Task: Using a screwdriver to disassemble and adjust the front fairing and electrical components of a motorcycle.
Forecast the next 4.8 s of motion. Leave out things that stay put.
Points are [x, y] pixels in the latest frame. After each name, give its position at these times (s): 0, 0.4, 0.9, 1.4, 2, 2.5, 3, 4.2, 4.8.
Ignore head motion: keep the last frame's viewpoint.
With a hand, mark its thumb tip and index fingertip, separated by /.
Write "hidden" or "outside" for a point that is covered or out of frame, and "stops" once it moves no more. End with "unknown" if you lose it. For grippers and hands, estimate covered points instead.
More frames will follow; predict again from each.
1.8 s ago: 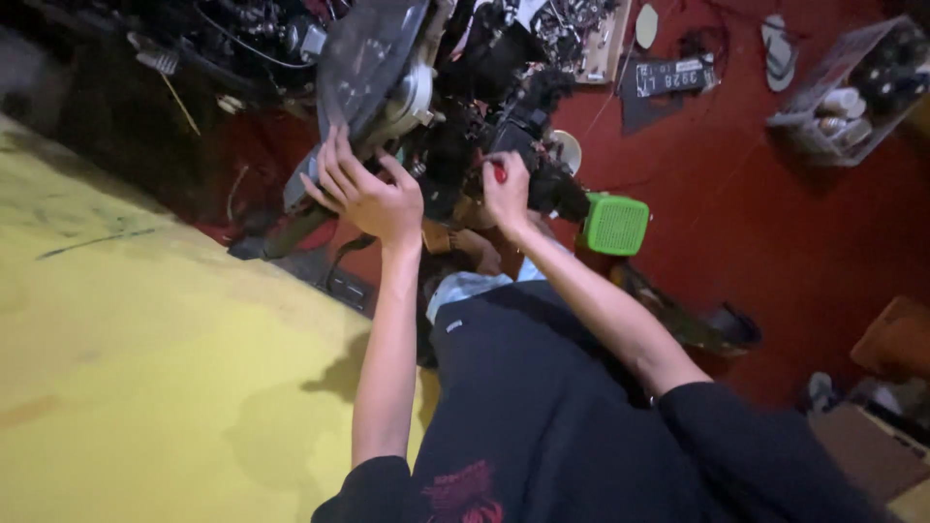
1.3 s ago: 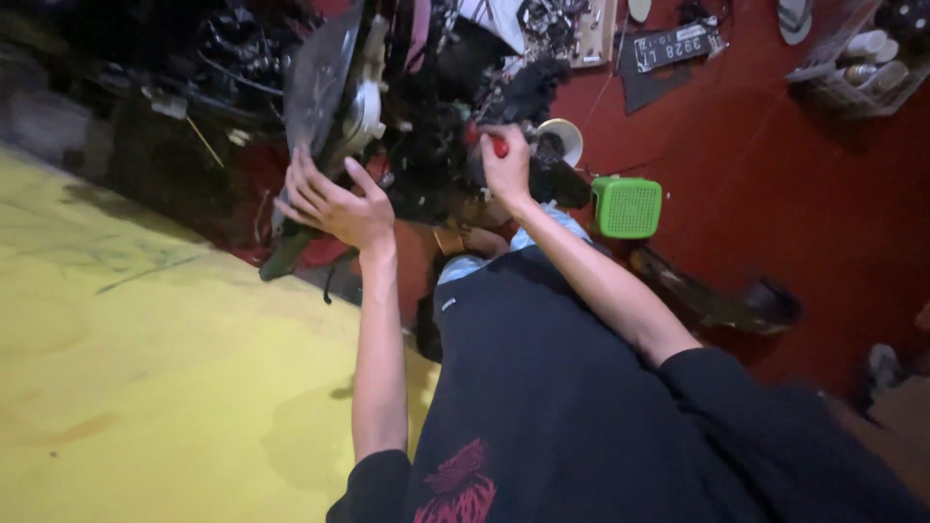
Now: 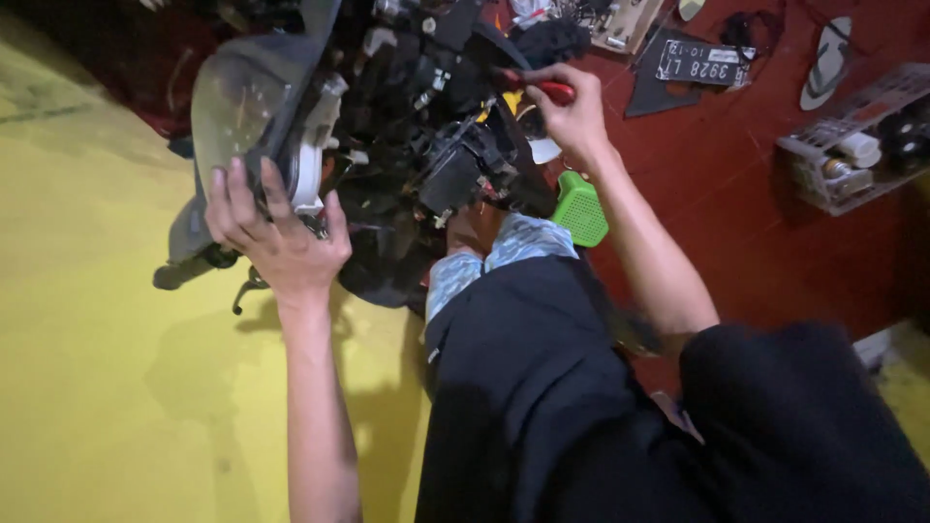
red-handled brush: [541, 87] [526, 94] [517, 86] [523, 86] [530, 83] [505, 102] [465, 194] [420, 158] [439, 142]
gray handlebar fairing with speedometer: [262, 116] [255, 120] [255, 128] [251, 129] [249, 130] [248, 126] [259, 118] [264, 113] [304, 144]
left hand: [332, 187]/[265, 165] [328, 183]/[264, 161] [333, 184]/[270, 162] [332, 182]/[271, 156] [331, 182]/[267, 156] [326, 181]/[266, 152] [338, 154]/[267, 146] [337, 168]/[265, 151] [331, 211]/[279, 195]
right hand: [531, 97]/[526, 83] [526, 99]/[514, 88] [514, 97]/[499, 88] [518, 92]/[510, 80] [520, 89]/[515, 79] [500, 114]/[486, 103] [461, 197]/[459, 189] [410, 160]/[417, 158] [430, 140]/[444, 137]

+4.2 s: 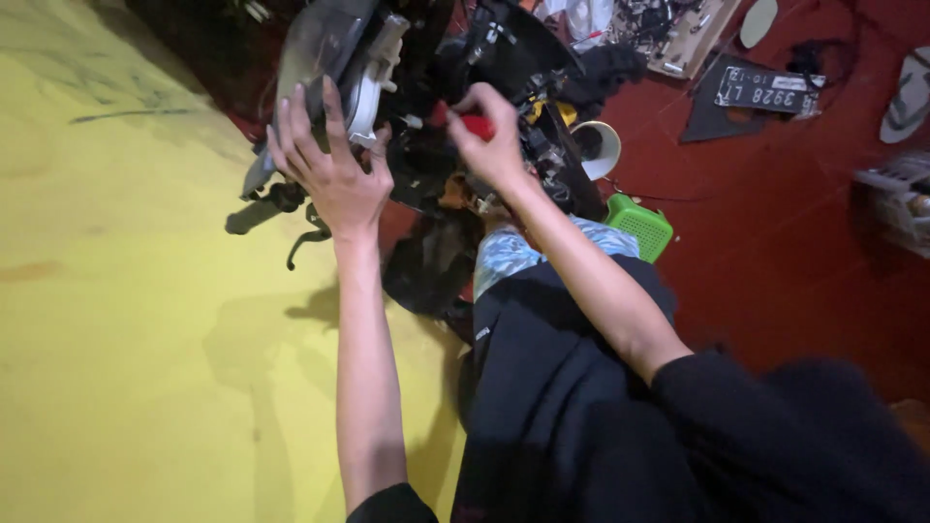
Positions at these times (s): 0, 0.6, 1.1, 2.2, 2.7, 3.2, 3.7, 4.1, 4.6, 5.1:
red-handled brush: [462, 121] [476, 95] [477, 105] [485, 142] [467, 139] [463, 125] [494, 64] [509, 88] [473, 106] [454, 103]
gray handlebar fairing with speedometer: [334, 61] [361, 88] [353, 96] [342, 77] [335, 76] [334, 76] [344, 74] [351, 71] [361, 71] [363, 69]
left hand: [389, 123]/[329, 90] [377, 156]/[334, 127] [406, 148]/[331, 127] [380, 136]/[334, 117] [365, 139]/[338, 116] [373, 135]/[338, 108] [392, 131]/[337, 106] [397, 121]/[325, 102] stops
right hand: [453, 122]/[460, 121] [469, 92]/[481, 90] [467, 105]/[483, 103] [471, 140]/[482, 135] [453, 137]/[465, 139] [451, 128]/[464, 125] [491, 56]/[481, 57] [497, 76]/[483, 77] [477, 99]/[461, 89] [448, 100]/[438, 85]

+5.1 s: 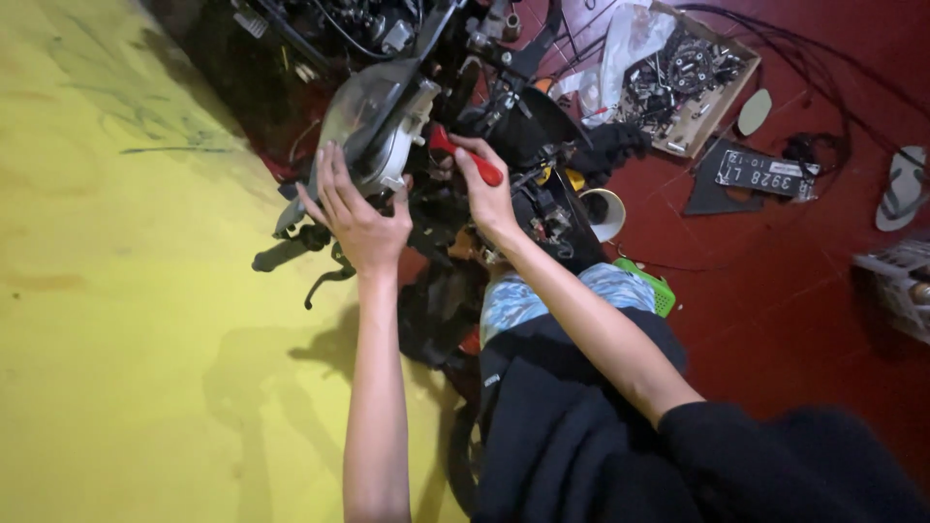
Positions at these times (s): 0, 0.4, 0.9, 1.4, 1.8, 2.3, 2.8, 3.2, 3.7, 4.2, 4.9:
red-handled brush: [462, 155] [452, 150] [469, 163] [481, 161] [468, 176] [459, 175] [468, 168] [483, 160] [471, 186] [491, 200] [501, 194]
gray handlebar fairing with speedometer: [375, 122] [376, 121] [373, 122] [378, 123] [373, 124] [369, 125] [377, 122] [382, 123] [391, 119] [396, 133] [398, 128]
left hand: [408, 169]/[338, 146] [414, 172]/[341, 147] [413, 171]/[342, 147] [412, 174]/[344, 146] [409, 171]/[340, 148] [415, 168]/[344, 147] [417, 165]/[346, 146] [387, 185]/[343, 150] [337, 179]/[340, 157] [368, 204]/[347, 184] [390, 199]/[368, 180]
right hand: [457, 152]/[448, 138] [440, 149]/[436, 141] [456, 167]/[452, 159] [470, 170]/[460, 158] [460, 178]/[453, 157] [450, 174]/[442, 156] [460, 172]/[453, 166] [473, 165]/[466, 159] [473, 179]/[460, 177] [498, 197]/[489, 187] [490, 189]/[491, 183]

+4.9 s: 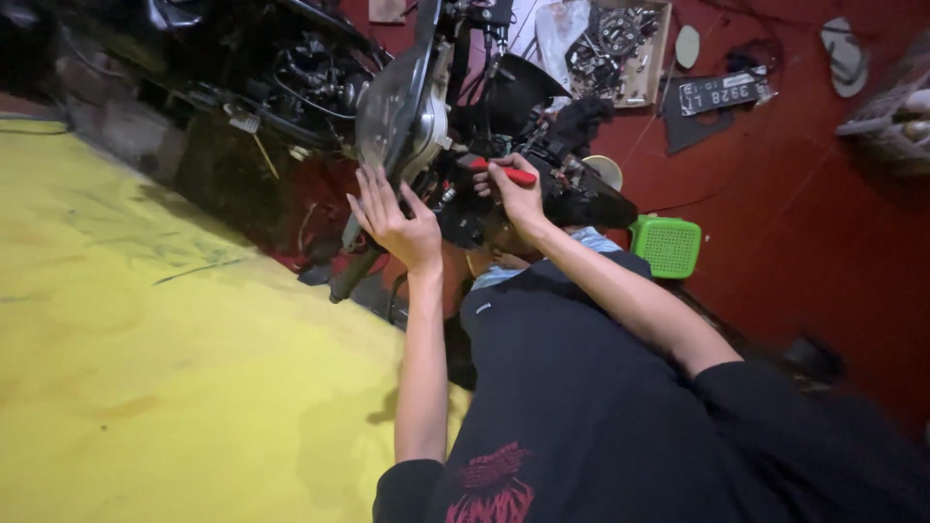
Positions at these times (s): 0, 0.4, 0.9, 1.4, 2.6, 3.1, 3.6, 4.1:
red-handled brush: [498, 170] [501, 169] [512, 149] [504, 132] [524, 124] [557, 161] [548, 169] [551, 154]
gray handlebar fairing with speedometer: [398, 113] [407, 113] [411, 108] stops
right hand: [487, 167]/[487, 163] [490, 161]/[489, 154] [499, 145]/[495, 140] [490, 136]/[491, 132] [508, 120]/[515, 121] [583, 145]/[563, 146] [557, 172]/[553, 167] [555, 156]/[555, 157]

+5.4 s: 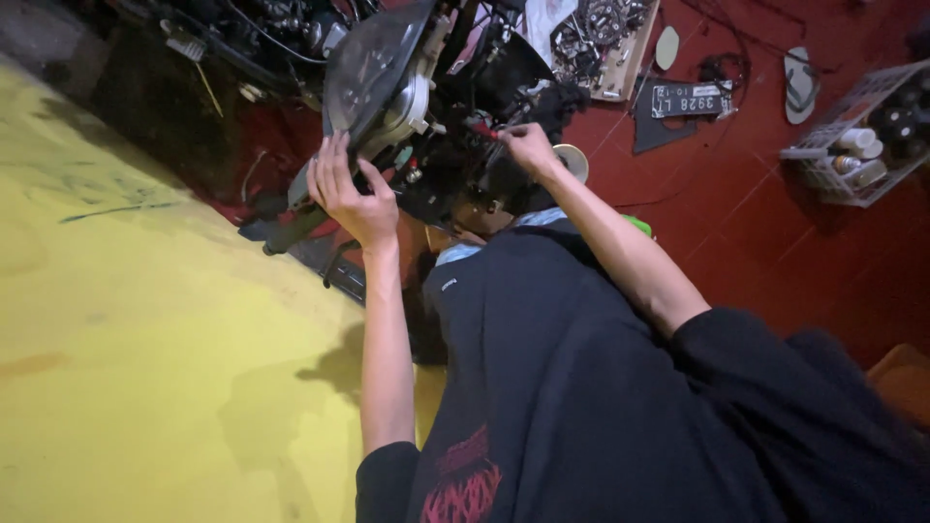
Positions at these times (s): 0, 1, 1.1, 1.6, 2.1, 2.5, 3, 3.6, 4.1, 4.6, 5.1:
red-handled brush: [494, 134] [529, 152] [513, 176] [469, 166] [487, 197] [487, 191] [456, 173] [445, 164] [437, 160] [449, 154] [450, 146]
gray handlebar fairing with speedometer: [376, 81] [375, 77] [377, 73] [375, 79] [367, 92] [370, 84] [374, 87] [376, 78] [379, 72] [391, 68] [382, 61]
right hand: [496, 139]/[497, 140] [533, 159]/[538, 161] [522, 177]/[524, 182] [476, 176]/[471, 192] [492, 206]/[489, 214] [489, 201]/[496, 207] [462, 184]/[459, 182] [455, 160]/[440, 170] [445, 156]/[434, 166] [453, 147]/[444, 161] [458, 147]/[451, 165]

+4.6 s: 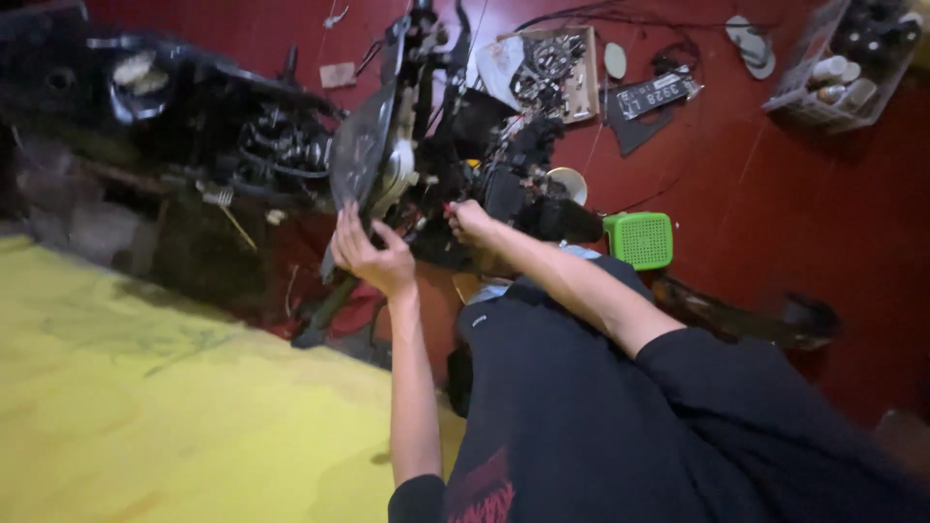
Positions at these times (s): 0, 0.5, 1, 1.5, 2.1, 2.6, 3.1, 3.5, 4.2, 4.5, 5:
red-handled brush: [449, 212] [449, 205] [484, 208] [452, 220] [442, 191] [417, 123] [275, 209] [265, 206] [256, 210] [273, 200] [279, 205]
gray handlebar fairing with speedometer: [371, 151] [363, 147] [361, 153] [350, 163] [326, 192] [323, 204] [312, 209] [310, 211] [316, 223] [320, 220] [321, 211]
left hand: [373, 224]/[355, 204] [362, 218]/[345, 201] [358, 224]/[343, 207] [346, 229]/[335, 213] [385, 247]/[344, 239] [319, 276]/[303, 267] [323, 277]/[297, 275] [328, 276]/[303, 285] [326, 273]/[309, 273] [327, 267]/[311, 262] [332, 267]/[315, 258]
right hand: [452, 206]/[446, 220] [456, 204]/[454, 221] [489, 205]/[490, 217] [469, 217]/[474, 234] [455, 196]/[456, 192] [407, 96]/[417, 100] [265, 201]/[267, 199] [245, 191]/[249, 187] [256, 215]/[253, 208] [260, 201]/[255, 194] [263, 201]/[268, 196]

